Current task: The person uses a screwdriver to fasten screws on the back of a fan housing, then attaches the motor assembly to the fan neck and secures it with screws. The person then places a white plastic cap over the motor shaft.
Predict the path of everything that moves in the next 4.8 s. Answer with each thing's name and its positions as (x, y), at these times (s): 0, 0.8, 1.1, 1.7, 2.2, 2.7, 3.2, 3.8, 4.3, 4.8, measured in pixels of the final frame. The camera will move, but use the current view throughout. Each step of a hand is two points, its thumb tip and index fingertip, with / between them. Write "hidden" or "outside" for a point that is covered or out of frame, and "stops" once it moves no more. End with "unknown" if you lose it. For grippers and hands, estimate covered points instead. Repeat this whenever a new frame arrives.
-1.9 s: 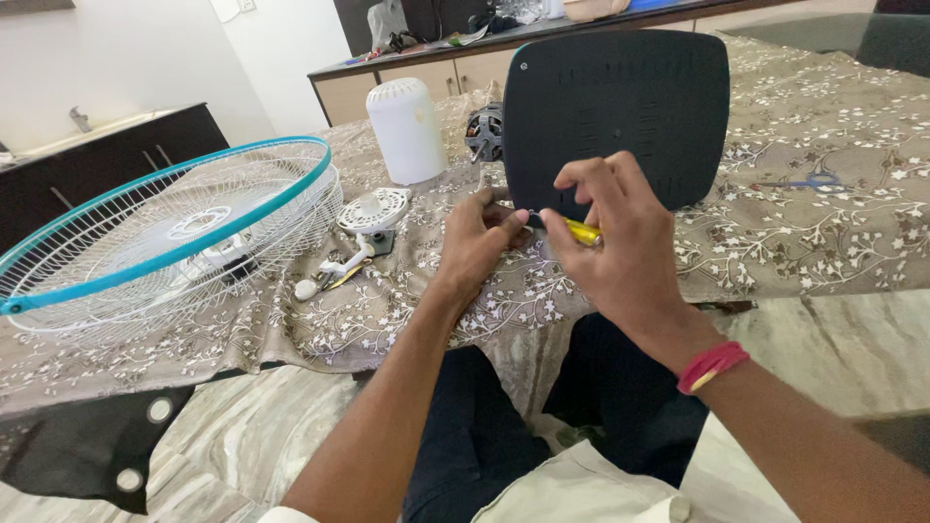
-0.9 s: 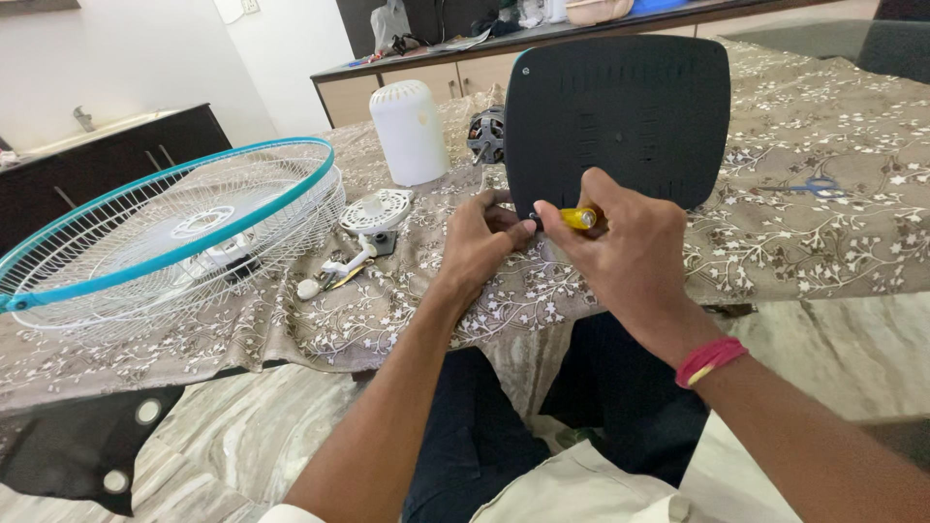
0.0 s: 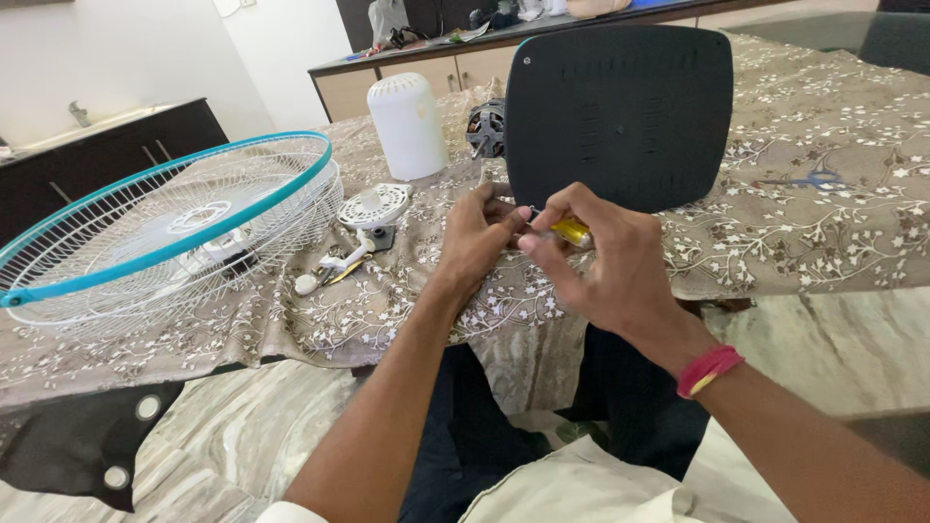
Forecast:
yellow-handled screwdriver: (564, 227) (576, 221) (564, 226) (554, 217) (551, 220) (571, 225) (556, 222) (546, 240) (562, 233) (578, 194)
right hand: (531, 239)/(550, 227) (547, 197)/(598, 226) (535, 206)/(566, 222) (548, 226)/(535, 203) (523, 240)/(541, 209) (532, 220)/(555, 197) (548, 229)/(543, 200) (542, 248)/(527, 222) (542, 239)/(547, 216) (566, 195)/(568, 178)

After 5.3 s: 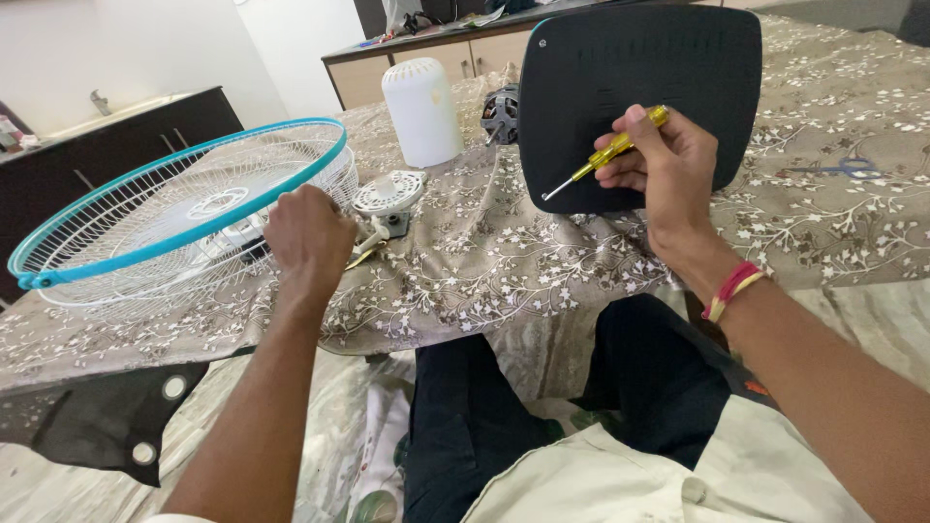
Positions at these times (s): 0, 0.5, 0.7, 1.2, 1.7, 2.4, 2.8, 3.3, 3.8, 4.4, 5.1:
yellow-handled screwdriver: (606, 154) (605, 165) (604, 166) (603, 170) (614, 161) (687, 141) (828, 55) (792, 66) (734, 39) (713, 83) (761, 74)
fan base with black vented plate: (639, 110) (639, 110) (639, 110) (639, 110) (639, 110) (639, 110) (626, 115) (611, 110) (551, 124) (553, 130) (558, 130)
small silver screw: hidden hidden hidden hidden hidden (609, 149) (750, 20) hidden hidden (663, 46) (663, 46)
left hand: (334, 221)/(336, 221) (339, 244)/(336, 236) (349, 238)/(340, 233) (353, 242)/(326, 235) (467, 171)/(467, 170) (594, 149)/(591, 142) (552, 161)/(499, 134) (537, 152)/(512, 146) (508, 177)/(474, 165) (517, 184)/(475, 163) (606, 68)/(574, 19)
right hand: (636, 107)/(618, 129) (634, 121)/(618, 142) (630, 122)/(613, 144) (627, 127)/(612, 148) (660, 117)/(634, 127) (616, 150)/(614, 147) (754, 23)/(769, 18) (728, 28)/(740, 21) (654, 51)/(666, 28) (649, 111)/(670, 97) (751, 49)/(744, 35)

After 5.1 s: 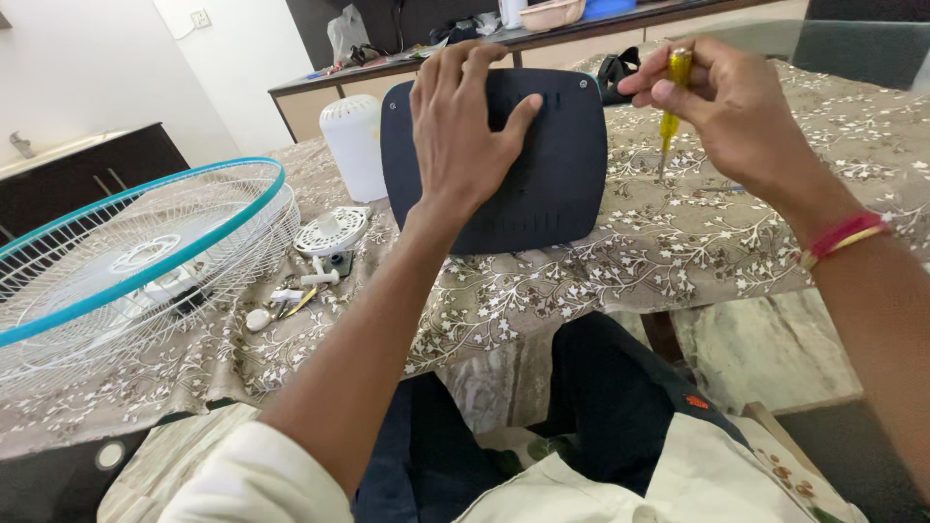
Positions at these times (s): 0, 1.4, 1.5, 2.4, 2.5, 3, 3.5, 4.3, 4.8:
yellow-handled screwdriver: (673, 108) (644, 71) (645, 72) (610, 87) (606, 80) (599, 107) (595, 101) (608, 75) (606, 70)
left hand: (534, 104)/(498, 59) (584, 94)/(562, 61) (583, 102)/(561, 64) (591, 120)/(563, 60) (591, 110)/(565, 60) (585, 101)/(558, 52) (583, 98)/(557, 54) (592, 97)/(565, 62) (587, 104)/(564, 62)
right hand: (661, 85)/(655, 71) (621, 68)/(646, 57) (622, 68)/(648, 60) (573, 95)/(582, 44) (571, 93)/(579, 45) (585, 101)/(576, 72) (573, 107)/(573, 70) (581, 82)/(589, 59) (575, 93)/(610, 69)

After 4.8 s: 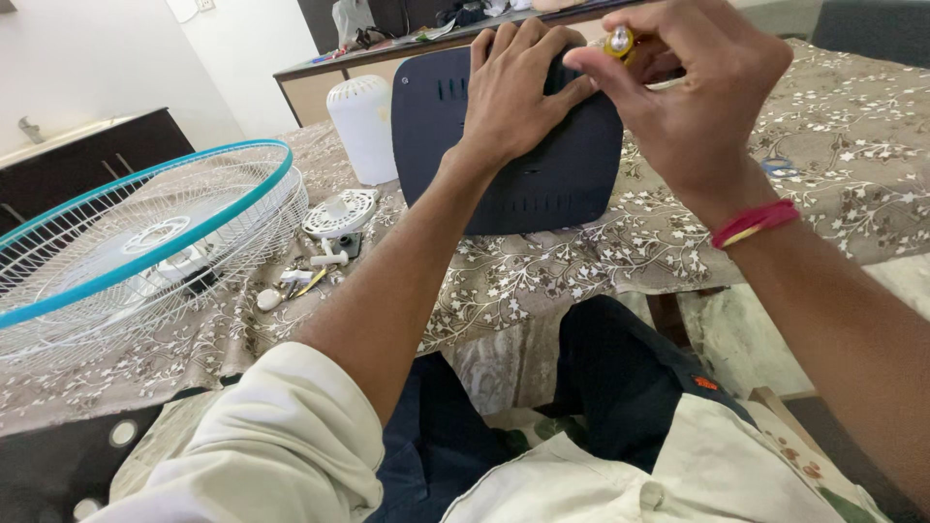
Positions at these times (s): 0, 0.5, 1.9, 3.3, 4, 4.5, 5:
yellow-handled screwdriver: (619, 45) (629, 66) (651, 32) (650, 62) (655, 61) (655, 62) (620, 58)
left hand: (597, 84)/(574, 41) (605, 82)/(598, 43) (596, 94)/(582, 40) (594, 102)/(566, 41) stops
right hand: (586, 70)/(622, 44) (589, 54)/(636, 69) (614, 32)/(645, 7) (622, 68)/(666, 58) (666, 22)/(691, 56) (648, 72)/(666, 48) (620, 64)/(671, 71)

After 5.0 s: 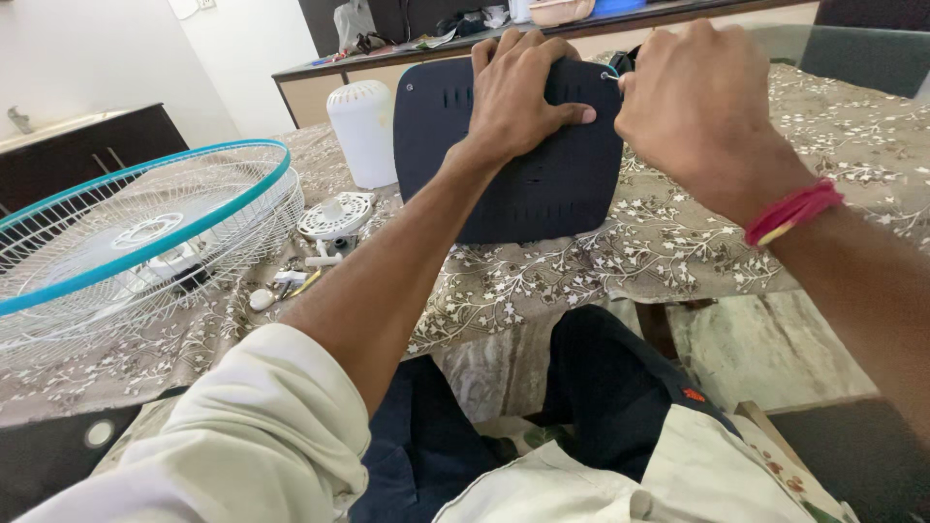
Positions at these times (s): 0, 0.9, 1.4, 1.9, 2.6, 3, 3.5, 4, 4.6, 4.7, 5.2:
yellow-handled screwdriver: (625, 78) (609, 117) (539, 206) (538, 220) (537, 229) (537, 229) (584, 189) (595, 221) (656, 195) (652, 197) (630, 209)
small silver screw: hidden hidden hidden hidden hidden hidden hidden (538, 235) (602, 221) stops
left hand: (593, 124)/(571, 58) (476, 128)/(470, 111) (265, 268)/(273, 253) (264, 293)/(288, 275) (270, 286)/(279, 277) (299, 281)/(286, 278) (321, 252)/(314, 252) (534, 225)/(540, 237) (418, 170)/(375, 157) (427, 175)/(394, 161) (428, 187)/(419, 189)
right hand: (625, 85)/(673, 94) (585, 121)/(602, 131) (524, 218)/(533, 220) (525, 233)/(532, 236) (521, 241)/(527, 241) (520, 239)/(529, 243) (564, 205)/(566, 201) (543, 238)/(543, 223) (609, 228)/(615, 215) (608, 229)/(615, 216) (607, 225)/(615, 226)

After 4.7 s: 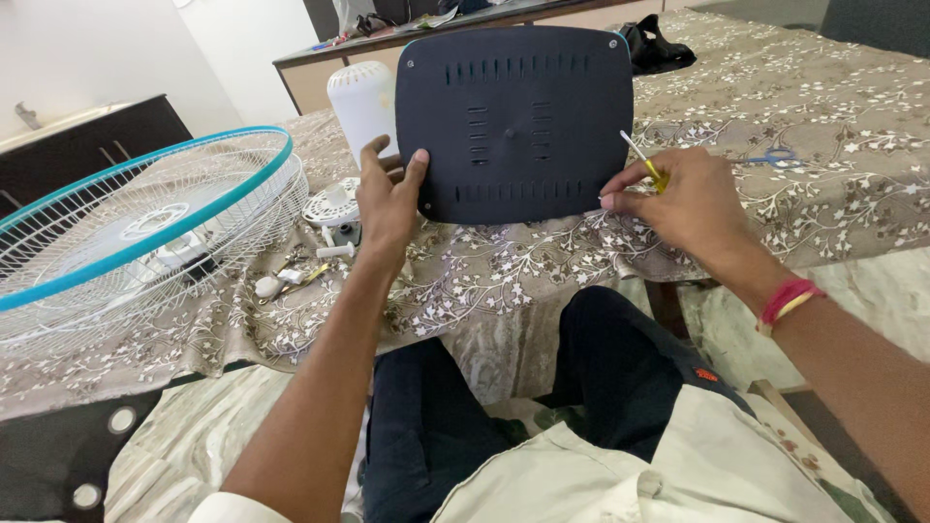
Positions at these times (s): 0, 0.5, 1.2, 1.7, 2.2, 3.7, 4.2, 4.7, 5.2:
yellow-handled screwdriver: (651, 169) (628, 182) (643, 173) (631, 178) (639, 183) (671, 209) (660, 224) stops
left hand: (420, 154)/(386, 141) (421, 167)/(413, 170) (424, 177)/(417, 175) (433, 173)/(419, 170) (423, 171)/(408, 165) (440, 182)/(420, 168) stops
right hand: (607, 203)/(613, 190) (605, 200)/(613, 200) (611, 195)/(620, 191) (621, 190)/(636, 185) (638, 190)/(641, 193) (671, 209)/(664, 194) (644, 223)/(660, 213) (640, 221)/(654, 216) (642, 215)/(652, 207)

